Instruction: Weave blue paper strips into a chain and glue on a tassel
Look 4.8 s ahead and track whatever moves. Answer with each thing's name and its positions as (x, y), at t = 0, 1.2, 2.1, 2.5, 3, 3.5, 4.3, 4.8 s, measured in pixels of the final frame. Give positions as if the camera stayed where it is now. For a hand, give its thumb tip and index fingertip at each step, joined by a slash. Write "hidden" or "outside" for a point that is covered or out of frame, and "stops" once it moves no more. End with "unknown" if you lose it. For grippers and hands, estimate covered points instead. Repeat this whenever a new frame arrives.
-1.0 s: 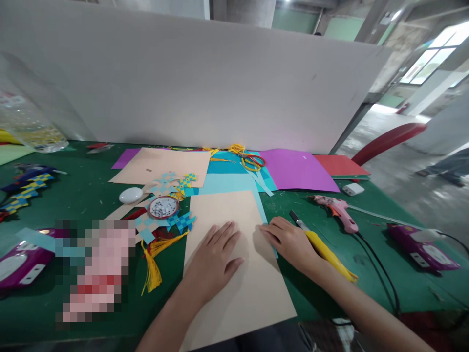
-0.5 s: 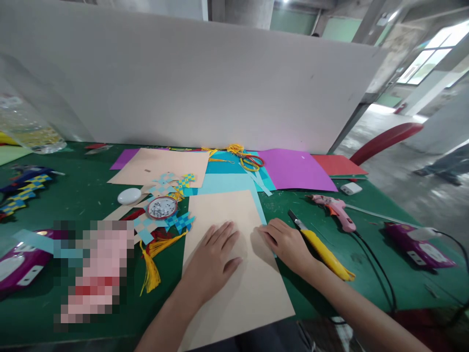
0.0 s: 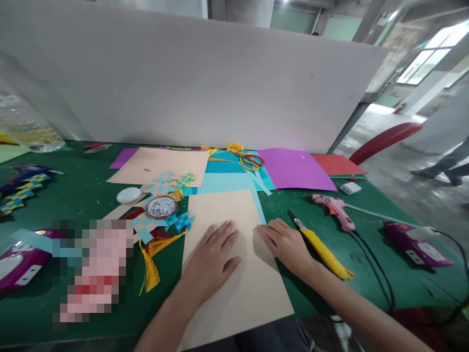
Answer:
right hand: (264, 233)/(260, 230) (264, 233)/(259, 229) (267, 236)/(262, 232) (268, 231)/(263, 221) (260, 223)/(259, 226) stops

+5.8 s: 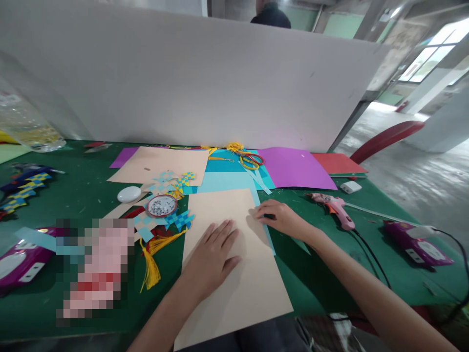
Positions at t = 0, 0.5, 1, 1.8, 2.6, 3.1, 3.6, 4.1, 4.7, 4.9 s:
left hand: (239, 257)/(240, 232) (256, 247)/(254, 230) (256, 253)/(259, 232) (256, 253)/(259, 234) (255, 253)/(259, 232) (255, 253)/(257, 235) (254, 253)/(253, 238) (255, 228)/(255, 227) (256, 224)/(259, 228) (256, 224)/(258, 228)
right hand: (261, 219)/(258, 222) (261, 223)/(261, 225) (258, 223)/(259, 227) (263, 219)/(264, 222) (259, 224)/(257, 226) (263, 216)/(262, 218) (262, 211)/(259, 205) (268, 240)/(262, 234) stops

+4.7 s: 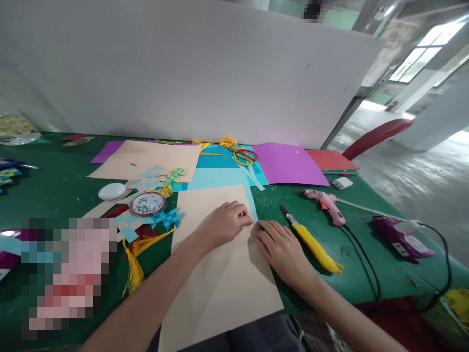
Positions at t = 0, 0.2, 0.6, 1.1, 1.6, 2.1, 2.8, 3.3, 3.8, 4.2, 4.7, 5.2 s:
left hand: (248, 222)/(251, 226) (247, 222)/(250, 226) (248, 222)/(252, 225) (248, 223)/(249, 227) (249, 222)/(250, 227) (249, 222)/(251, 226) (246, 228)/(253, 228) (245, 240)/(249, 235) (244, 241)/(248, 239) (245, 241)/(248, 239) (246, 238)/(251, 233) (226, 201)/(227, 198)
right hand: (260, 238)/(255, 231) (260, 237)/(256, 231) (260, 237)/(256, 231) (260, 238)/(257, 232) (260, 238)/(256, 231) (260, 239)/(256, 230) (261, 237)/(256, 231) (255, 220)/(255, 224) (254, 222)/(254, 225) (253, 223)/(254, 225) (270, 215)/(270, 217) (260, 228)/(253, 221)

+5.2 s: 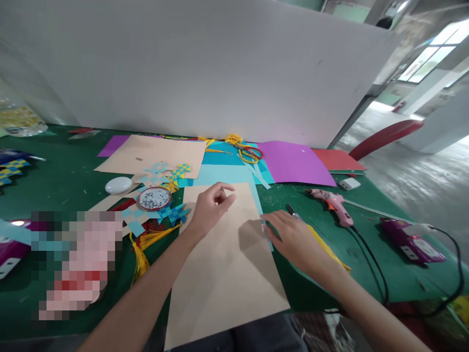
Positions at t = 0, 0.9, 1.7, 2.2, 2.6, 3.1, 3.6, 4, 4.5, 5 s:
peach paper sheet: (226, 252) (226, 252) (226, 252) (226, 252) (226, 252) (277, 211) (262, 189) (244, 196) (240, 197) (255, 233)
left hand: (233, 197)/(234, 194) (236, 208)/(243, 203) (236, 210)/(243, 203) (236, 210)/(243, 203) (233, 206)/(240, 196) (196, 169)/(227, 186) (221, 187)/(224, 184) (226, 184)/(233, 182) (226, 185)/(233, 187) (240, 200)/(240, 206)
right hand: (268, 226)/(260, 219) (256, 234)/(249, 227) (252, 236)/(243, 235) (255, 236)/(245, 234) (244, 321)/(230, 286) (344, 207)/(334, 221) unknown

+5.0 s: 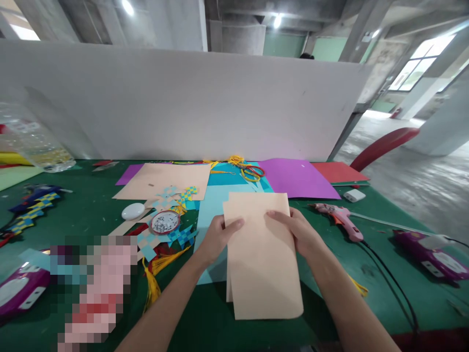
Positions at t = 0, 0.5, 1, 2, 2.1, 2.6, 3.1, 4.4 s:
peach paper sheet: (262, 252) (266, 257) (265, 262) (267, 264) (267, 264) (267, 265) (267, 264) (262, 269)
left hand: (245, 221)/(246, 226) (243, 214)/(234, 229) (238, 213)/(234, 225) (233, 208)/(222, 226) (232, 209)/(221, 226) (234, 210)/(223, 227) (233, 209)/(222, 226) (232, 208)/(218, 223)
right hand: (268, 214)/(264, 213) (269, 214)/(264, 212) (268, 215)/(264, 214) (270, 217)/(265, 215) (269, 218)/(265, 216) (270, 218)/(266, 215) (270, 218)/(264, 216) (278, 205)/(279, 216)

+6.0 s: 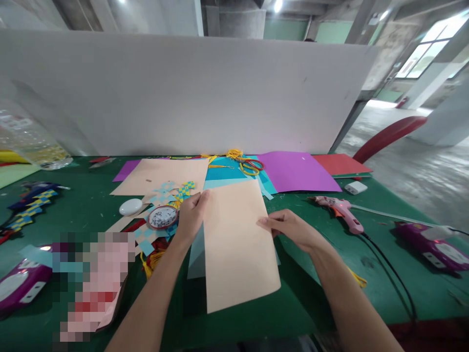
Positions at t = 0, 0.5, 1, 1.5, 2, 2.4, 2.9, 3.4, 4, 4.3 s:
peach paper sheet: (238, 242) (233, 237) (231, 233) (228, 230) (225, 225) (223, 218) (238, 231) (251, 243) (260, 267) (258, 264)
left hand: (207, 192)/(198, 208) (203, 191)/(196, 206) (199, 189)/(192, 206) (197, 188)/(191, 204) (193, 187)/(193, 198) (188, 187)/(189, 196) (208, 193)/(210, 203) (205, 189)/(228, 196) (237, 212)/(228, 226) (237, 213)/(228, 226)
right hand: (259, 221)/(263, 237) (257, 232)/(261, 247) (255, 235)/(262, 252) (257, 242)/(267, 254) (258, 247)/(260, 253) (260, 235)/(250, 230) (265, 218)/(258, 212) (269, 207)/(271, 213) (263, 207)/(267, 214) (265, 206)/(268, 215)

